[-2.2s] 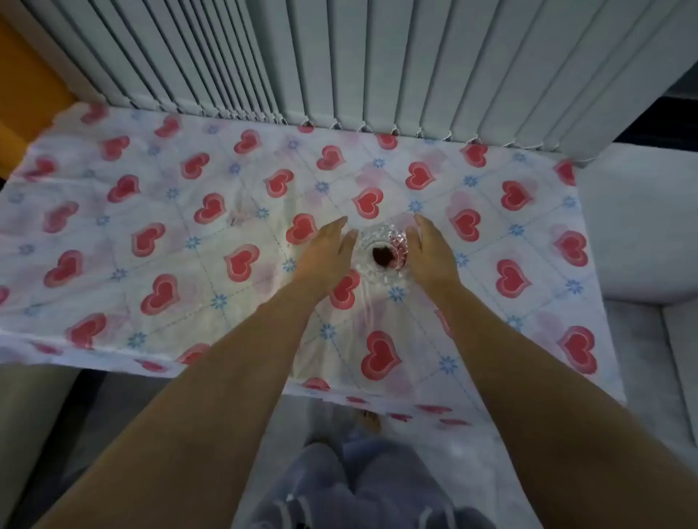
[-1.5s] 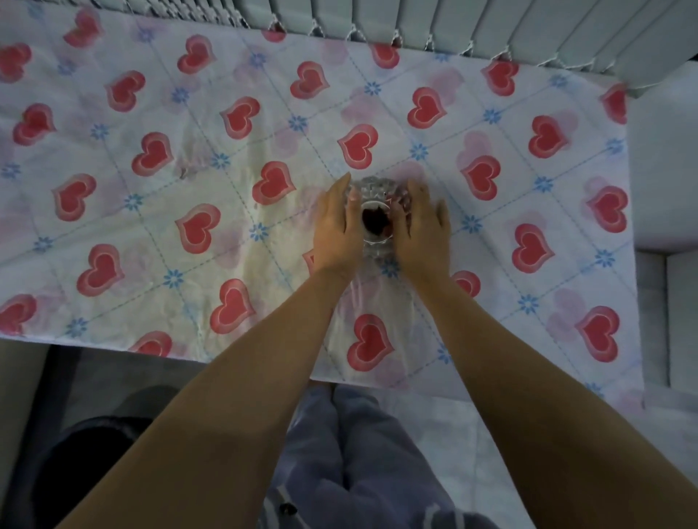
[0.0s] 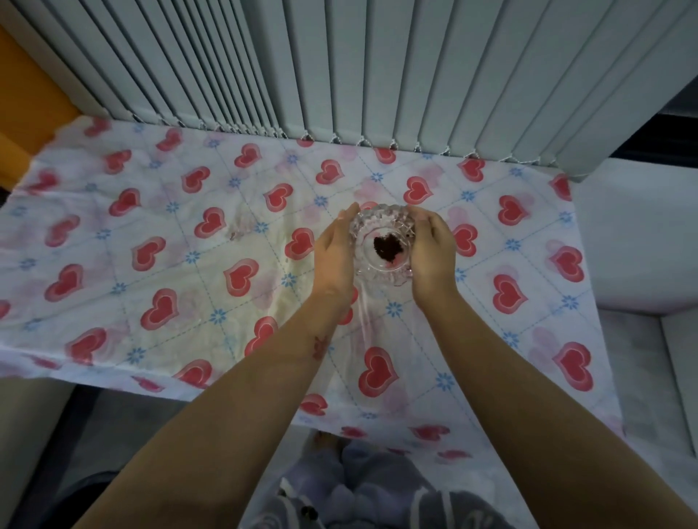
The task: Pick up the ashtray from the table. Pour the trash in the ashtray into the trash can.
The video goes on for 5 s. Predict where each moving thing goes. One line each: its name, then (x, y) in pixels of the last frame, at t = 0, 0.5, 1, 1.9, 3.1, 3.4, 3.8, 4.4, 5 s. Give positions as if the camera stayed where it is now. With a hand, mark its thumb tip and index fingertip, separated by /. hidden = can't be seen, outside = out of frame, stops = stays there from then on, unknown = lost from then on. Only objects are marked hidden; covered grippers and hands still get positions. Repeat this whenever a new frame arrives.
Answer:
clear glass ashtray: (384, 244) (360, 249) (278, 282) outside outside outside outside outside (113, 527)
black lined trash can: (85, 505) (85, 505) (85, 505) (85, 505) (85, 505) (85, 505) outside stops
left hand: (351, 218)/(359, 209) (324, 221)/(342, 212) (230, 267)/(250, 252) outside outside outside outside outside outside
right hand: (421, 215)/(405, 208) (393, 217)/(375, 211) (300, 242)/(284, 236) outside outside outside (94, 513)/(87, 517) (83, 528)/(82, 523) (91, 518)/(93, 510)

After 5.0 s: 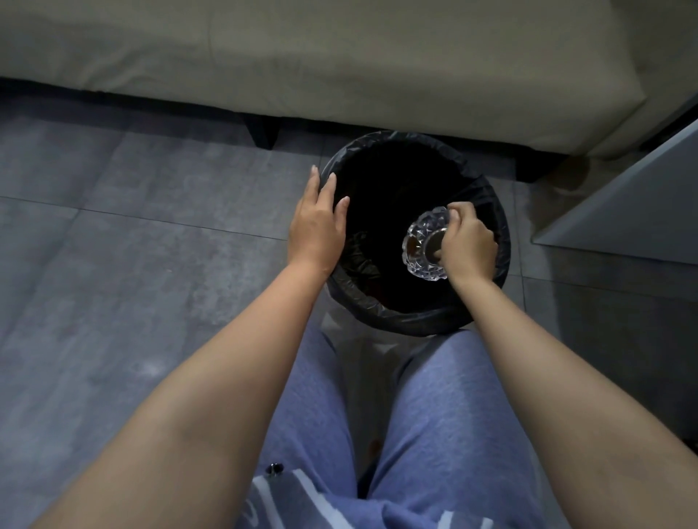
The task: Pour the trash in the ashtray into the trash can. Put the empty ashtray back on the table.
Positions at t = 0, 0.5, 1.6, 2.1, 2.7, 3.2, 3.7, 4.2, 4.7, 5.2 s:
clear glass ashtray: (432, 243) (439, 253) (429, 244) (412, 231) (451, 181) hidden hidden hidden hidden hidden
left hand: (343, 199)/(329, 176) (346, 201)/(331, 180) (329, 217)/(308, 191) (379, 188)/(394, 194) (398, 109)/(436, 129) unknown
right hand: (456, 212)/(452, 210) (458, 218)/(454, 216) (463, 217)/(449, 213) (453, 213)/(439, 207) (506, 156)/(480, 145) unknown

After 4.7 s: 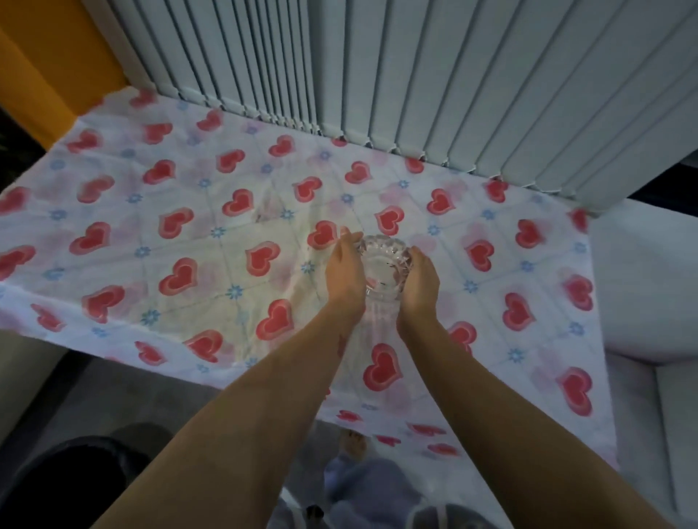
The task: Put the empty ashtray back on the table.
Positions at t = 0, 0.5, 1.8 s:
clear glass ashtray: (382, 267) (397, 255) (404, 236)
left hand: (343, 227)/(364, 233) (377, 224)/(387, 228) (389, 253)/(373, 221)
right hand: (411, 251)/(395, 251) (417, 235)/(402, 244) (414, 257)/(436, 238)

